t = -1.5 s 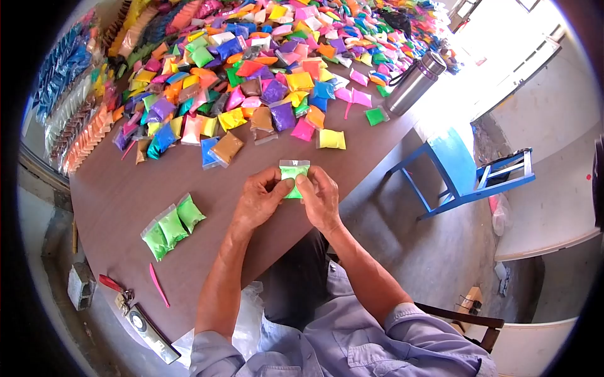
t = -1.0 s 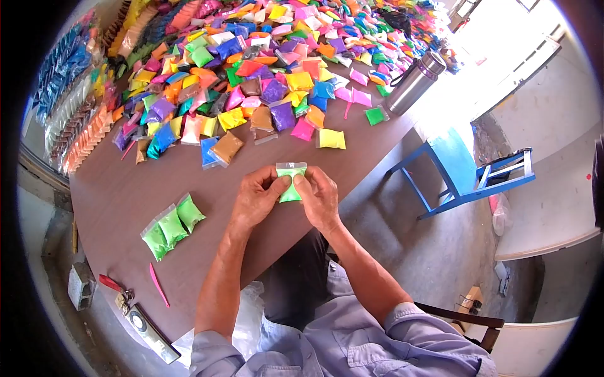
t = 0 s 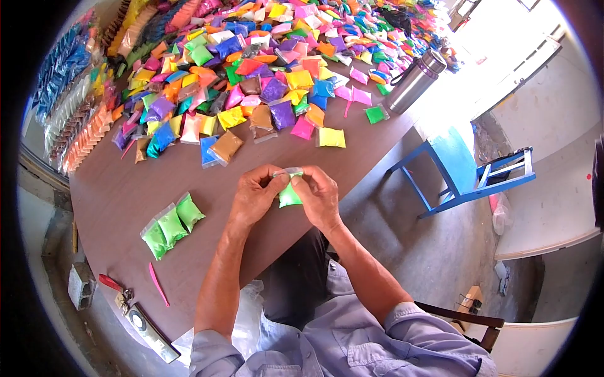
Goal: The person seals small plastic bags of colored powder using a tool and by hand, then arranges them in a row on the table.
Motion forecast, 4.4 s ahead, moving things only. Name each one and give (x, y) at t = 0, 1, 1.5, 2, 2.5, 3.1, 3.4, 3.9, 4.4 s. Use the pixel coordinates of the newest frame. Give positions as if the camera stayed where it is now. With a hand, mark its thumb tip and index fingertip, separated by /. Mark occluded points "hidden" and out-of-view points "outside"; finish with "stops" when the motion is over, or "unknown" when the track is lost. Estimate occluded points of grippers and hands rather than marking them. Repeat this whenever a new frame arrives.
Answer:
light green powder bag: (290, 187) (292, 182) (294, 176) (293, 172) (289, 179) (287, 191) (286, 194) (270, 197) (293, 210)
left hand: (286, 177)/(287, 177) (291, 181)/(290, 178) (293, 182)/(291, 179) (296, 184)/(295, 178) (285, 183)/(285, 181) (285, 189)/(284, 184) (284, 191)/(284, 192) (264, 189)/(261, 198) (223, 242)/(216, 242)
right hand: (294, 177)/(294, 175) (299, 174)/(297, 171) (303, 170)/(301, 167) (301, 173)/(299, 172) (296, 178)/(296, 176) (295, 184)/(294, 181) (295, 185)/(293, 180) (281, 222)/(286, 190) (303, 213)/(306, 199)

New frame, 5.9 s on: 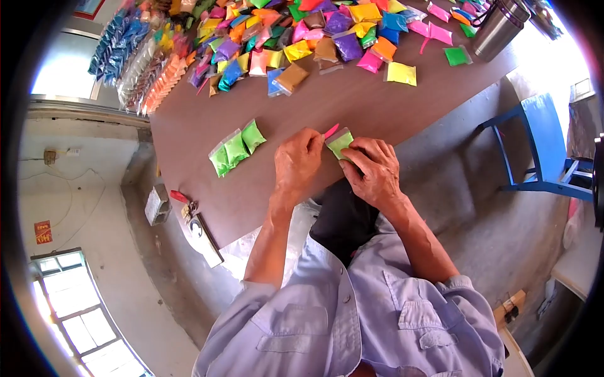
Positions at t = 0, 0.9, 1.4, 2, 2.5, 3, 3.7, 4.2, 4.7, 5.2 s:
light green powder bag: (342, 144) (343, 147) (346, 148) (344, 149) (342, 149) (258, 130) (247, 134) stops
pink plastic tool: (327, 134) (323, 137) (327, 143) (332, 155) (279, 175) (270, 178) stops
left hand: (322, 138)/(318, 140) (317, 143)/(312, 147) (320, 150)/(316, 154) (324, 160)/(319, 164) (276, 183)/(273, 187) (268, 187)/(264, 190) stops
right hand: (346, 163)/(346, 153) (348, 161)/(348, 154) (348, 162)/(351, 151) (353, 157)/(352, 152) (352, 165)/(345, 153) (262, 139)/(254, 132) (253, 143)/(243, 136) (287, 137)/(281, 128) (295, 73)/(290, 64) (289, 5)/(285, 0)

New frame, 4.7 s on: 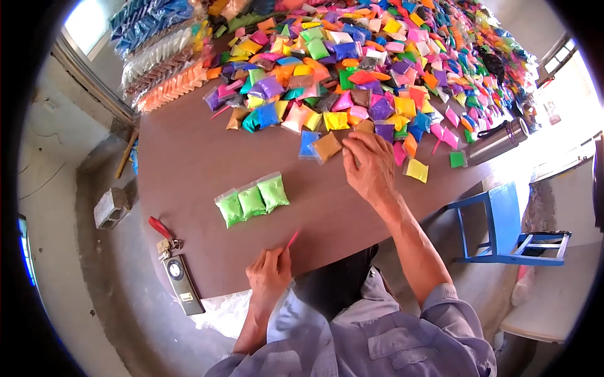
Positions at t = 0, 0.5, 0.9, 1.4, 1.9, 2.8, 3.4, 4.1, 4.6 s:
pink plastic tool: (292, 240) (293, 247) (292, 250) (287, 241) (325, 217) (353, 194) stops
light green powder bag: hidden hidden (359, 62) (397, 141) (376, 207) (351, 234) (350, 235) (378, 217) (388, 200)
left hand: (285, 250)/(282, 252) (284, 252)/(282, 250) (282, 249)/(282, 247) (284, 250)/(282, 251) (331, 233)/(330, 230) (345, 235)/(339, 241) (342, 225)/(341, 230) (376, 203)/(373, 205) (388, 198)/(379, 197)
right hand: (349, 152)/(348, 142) (357, 77)/(356, 71) (368, 61)/(368, 55) (412, 145)/(413, 144) (376, 226)/(382, 223) (358, 233)/(354, 232) (357, 231)/(354, 225) (386, 208)/(379, 207) (400, 196)/(391, 199)

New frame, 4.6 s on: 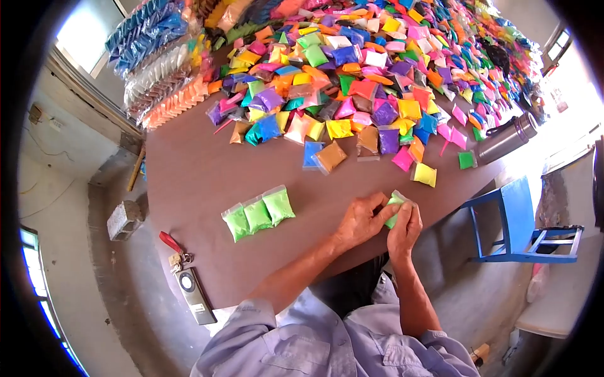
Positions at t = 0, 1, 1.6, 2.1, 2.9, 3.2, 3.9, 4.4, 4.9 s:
light green powder bag: (394, 208) (397, 209) (388, 220) (388, 219) (400, 207) (399, 206) (391, 215) (386, 219) (387, 218)

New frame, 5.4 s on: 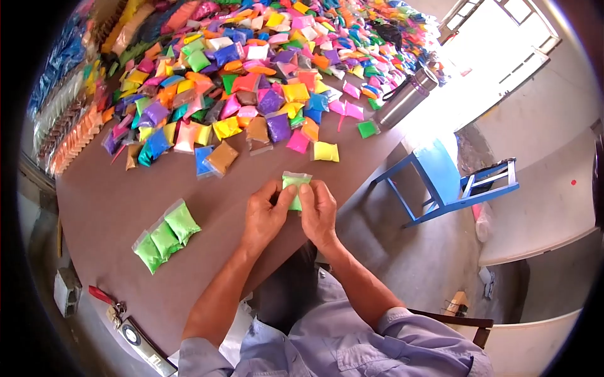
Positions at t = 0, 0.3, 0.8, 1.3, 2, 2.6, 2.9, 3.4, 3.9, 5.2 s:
light green powder bag: (294, 189) (298, 186) (298, 186) (296, 197) (293, 204) (294, 192) (301, 186) (300, 185) (303, 186) (301, 198)
right hand: (304, 186)/(302, 188) (307, 184)/(305, 185) (306, 189)/(305, 186) (304, 190)/(304, 191) (301, 191)/(300, 193) (304, 186)/(302, 187) (311, 184)/(308, 185) (313, 185)/(310, 183) (314, 184)/(312, 179) (308, 184)/(305, 183)

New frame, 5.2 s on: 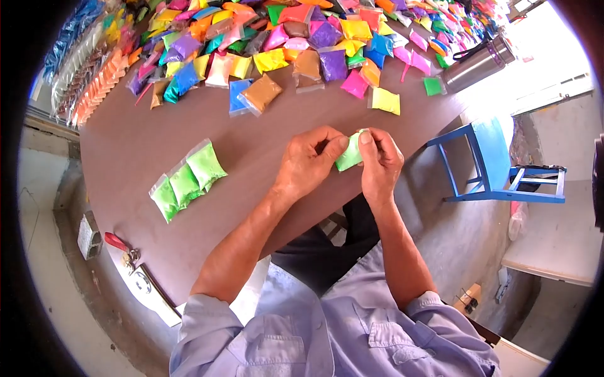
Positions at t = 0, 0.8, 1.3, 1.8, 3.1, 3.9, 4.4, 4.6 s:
light green powder bag: (351, 151) (348, 159) (342, 159) (345, 154) (349, 138) (354, 136) (345, 152) (344, 151)
right hand: (362, 135)/(359, 134) (365, 134)/(359, 137) (356, 138)/(352, 145) (359, 135)/(354, 138) (360, 135)/(352, 142) (364, 134)/(355, 136) (354, 141)/(351, 148) (353, 139)/(351, 144)

